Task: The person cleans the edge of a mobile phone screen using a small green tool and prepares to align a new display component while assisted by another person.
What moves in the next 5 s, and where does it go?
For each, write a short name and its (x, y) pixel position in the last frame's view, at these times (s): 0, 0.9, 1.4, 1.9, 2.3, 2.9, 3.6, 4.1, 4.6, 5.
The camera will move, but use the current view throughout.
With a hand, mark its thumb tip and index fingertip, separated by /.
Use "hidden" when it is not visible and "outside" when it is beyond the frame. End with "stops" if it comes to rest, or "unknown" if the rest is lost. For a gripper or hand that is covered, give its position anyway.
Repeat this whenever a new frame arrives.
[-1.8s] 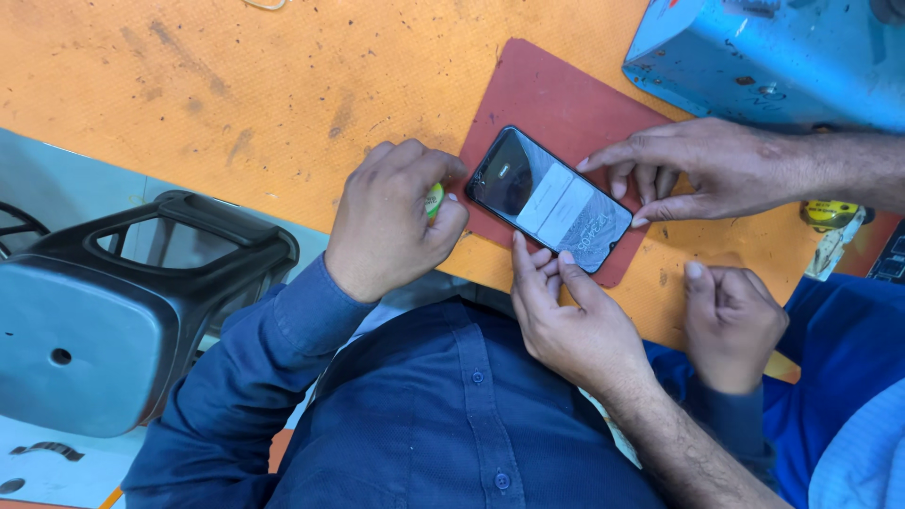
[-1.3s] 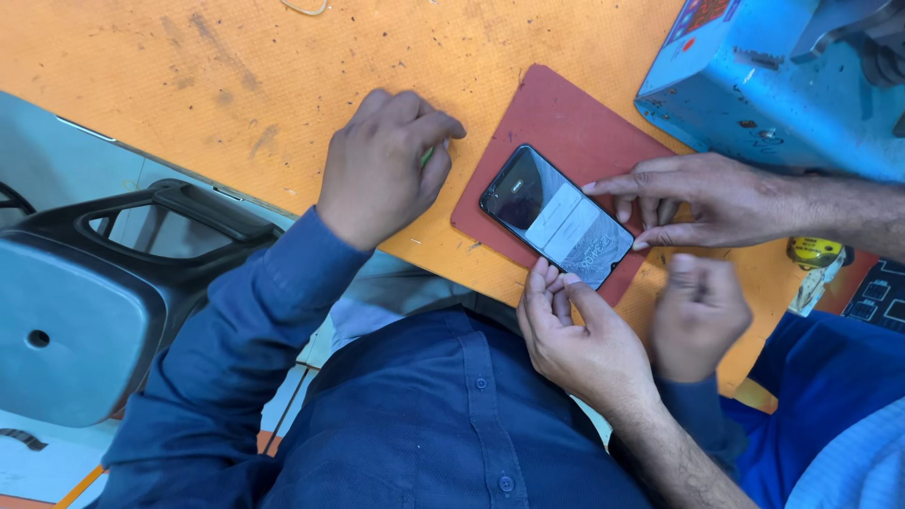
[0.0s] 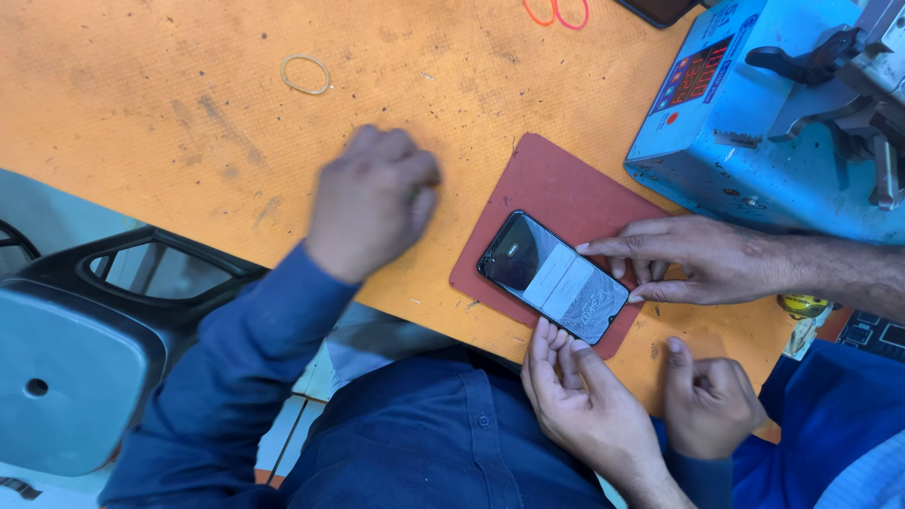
small green wire spool tool: hidden (369, 266) (449, 294) (432, 290) (434, 306) (427, 313) (470, 295) (431, 317) (380, 338) (414, 315)
left hand: (426, 194)/(428, 190) (394, 262)/(400, 252) (463, 297)/(470, 268) (444, 292)/(444, 262) (446, 310)/(452, 268) (450, 309)/(447, 283) (482, 298)/(475, 264) (450, 312)/(445, 291) (410, 321)/(408, 306) (436, 310)/(436, 286)
right hand: (586, 349)/(563, 323) (592, 350)/(572, 325) (591, 347)/(574, 326) (590, 346)/(576, 324) (588, 349)/(568, 330) (616, 352)/(581, 334) (601, 360)/(567, 334) (615, 348)/(574, 335) (616, 338)/(571, 330) (616, 341)/(575, 330)

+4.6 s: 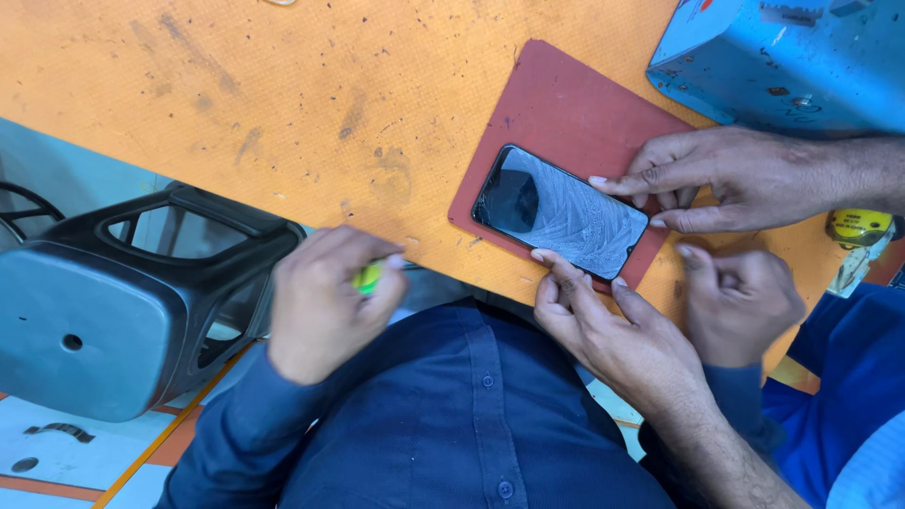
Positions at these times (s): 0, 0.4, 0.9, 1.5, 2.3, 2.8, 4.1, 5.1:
small green wire spool tool: (369, 277) (404, 252) (452, 231) (450, 230) (444, 233) (352, 290) (336, 175) (242, 187)
left hand: (401, 259)/(398, 244) (427, 246)/(427, 221) (466, 226)/(462, 198) (465, 232)/(462, 198) (461, 233)/(458, 202) (385, 276)/(388, 264) (372, 161)/(351, 160) (296, 168)/(269, 176)
right hand: (627, 275)/(578, 270) (627, 278)/(582, 269) (626, 278)/(572, 266) (627, 281)/(570, 268) (621, 278)/(569, 263) (630, 278)/(572, 263) (624, 290)/(572, 270) (597, 286)/(572, 259)

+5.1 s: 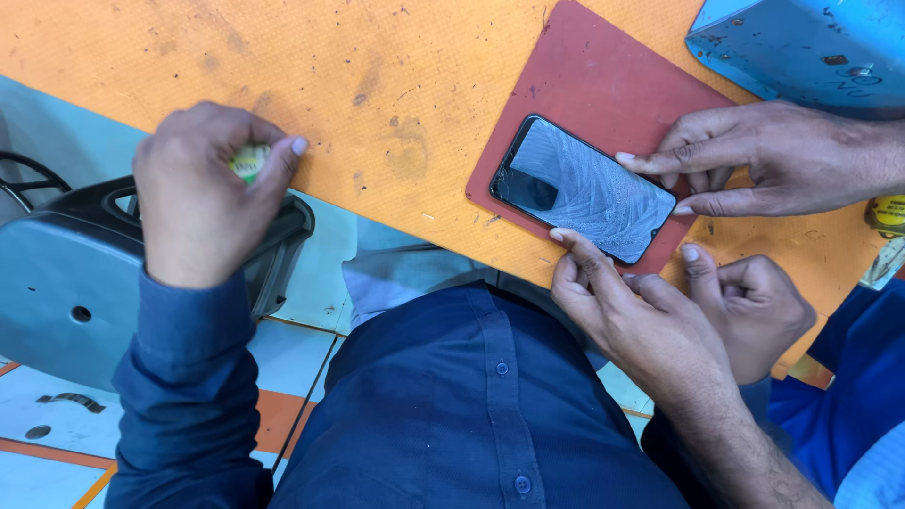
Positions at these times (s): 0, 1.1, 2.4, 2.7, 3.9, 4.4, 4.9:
small green wire spool tool: (250, 161) (453, 246) (340, 150) (426, 150) (458, 75) (477, 89) hidden
left hand: (307, 142)/(278, 151) (476, 254)/(470, 218) (375, 142)/(354, 143) (456, 151)/(445, 141) (486, 95)/(471, 77) (502, 108)/(495, 89) unknown
right hand: (622, 273)/(595, 244) (647, 266)/(598, 243) (633, 269)/(600, 249) (633, 276)/(606, 247) (607, 296)/(585, 271) (658, 337)/(652, 326) (607, 387)/(607, 376)

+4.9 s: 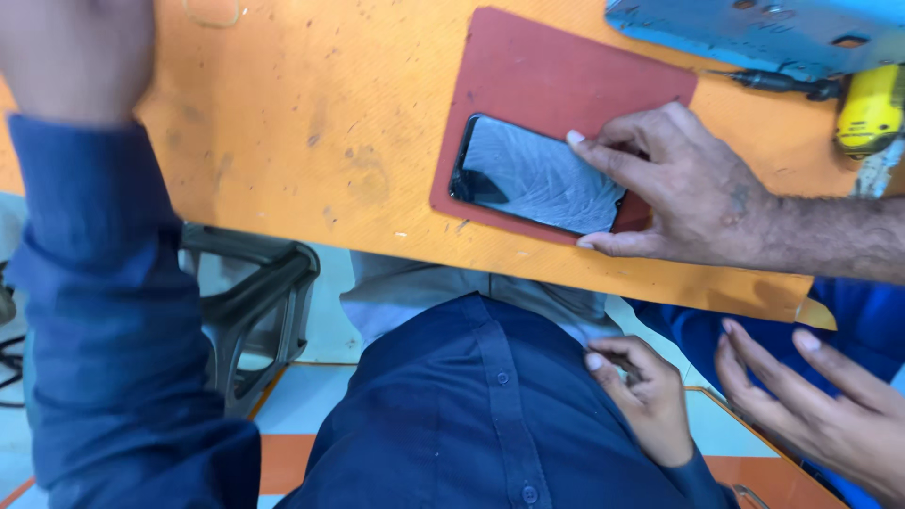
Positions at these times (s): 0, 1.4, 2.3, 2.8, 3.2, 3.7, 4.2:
small green wire spool tool: hidden (477, 267) (496, 301) (388, 224) (354, 167) (366, 164) (396, 168)
smartphone with cracked screen: (540, 175) (529, 157) stops
right hand: (595, 356)/(596, 346) (702, 209)/(686, 213) (594, 304)/(558, 324) (588, 338)/(578, 344) (523, 88)/(543, 89) (501, 59)/(543, 56) (562, 80)/(599, 86)

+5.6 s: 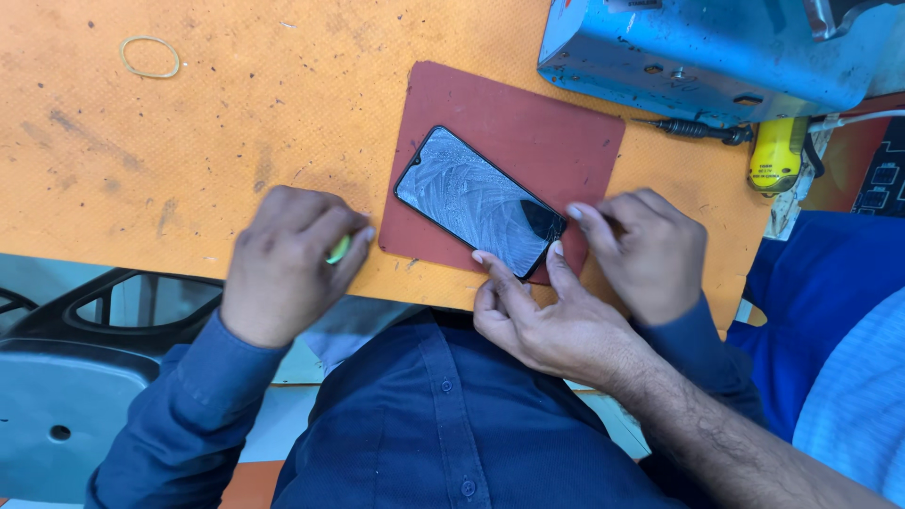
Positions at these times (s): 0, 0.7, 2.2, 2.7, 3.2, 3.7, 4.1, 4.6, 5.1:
small green wire spool tool: (338, 249) hidden (374, 243) (260, 193) (259, 184) (259, 174) (258, 166) (316, 156) (328, 217)
left hand: (366, 234)/(355, 229) (349, 230)/(357, 221) (393, 228)/(400, 213) (293, 173)/(309, 161) (299, 189)/(311, 171) (381, 219)/(396, 201) (293, 155)/(305, 149) (347, 156)/(350, 152) (348, 212)/(361, 196)
right hand: (574, 211)/(596, 215) (597, 235)/(633, 264) (640, 258)/(670, 296) (590, 231)/(622, 267) (589, 244)/(618, 279) (639, 284)/(661, 331) (594, 242)/(624, 286) (619, 267)/(645, 310) (627, 276)/(653, 321)

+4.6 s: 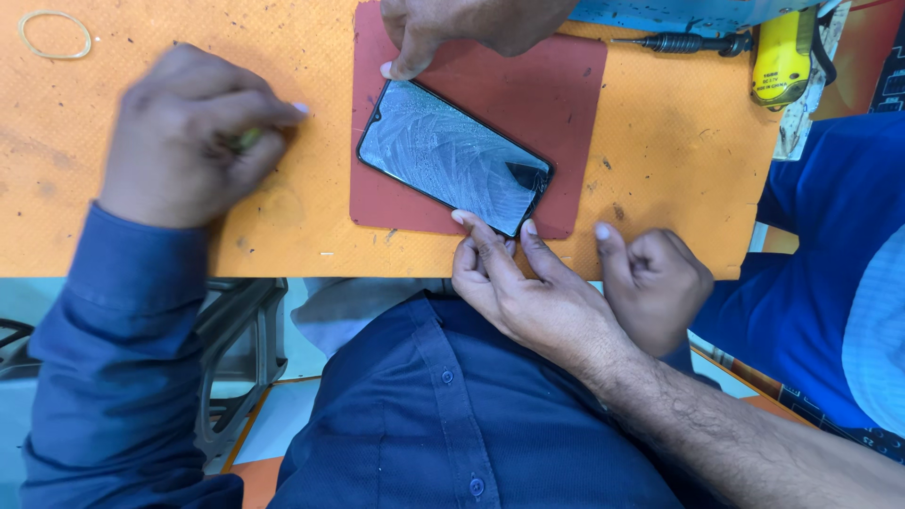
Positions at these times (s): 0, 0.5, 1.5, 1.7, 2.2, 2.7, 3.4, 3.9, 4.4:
small green wire spool tool: (245, 139) (265, 203) (366, 276) (309, 348) (401, 293) (325, 383) (362, 367) (386, 330) (154, 309)
left hand: (281, 134)/(282, 130) (287, 195)/(297, 176) (385, 274)/(389, 244) (333, 339)/(347, 316) (416, 303)/(425, 263) (351, 388)/(379, 366) (379, 382)/(403, 365) (402, 336)/(422, 291) (197, 298)/(200, 278)
right hand: (602, 225)/(633, 269) (613, 234)/(644, 279) (501, 244)/(480, 225) (510, 229)/(491, 232) (511, 231)/(485, 232) (516, 215)/(503, 231) (519, 219)/(514, 223) (511, 221)/(503, 222) (630, 222)/(594, 226)

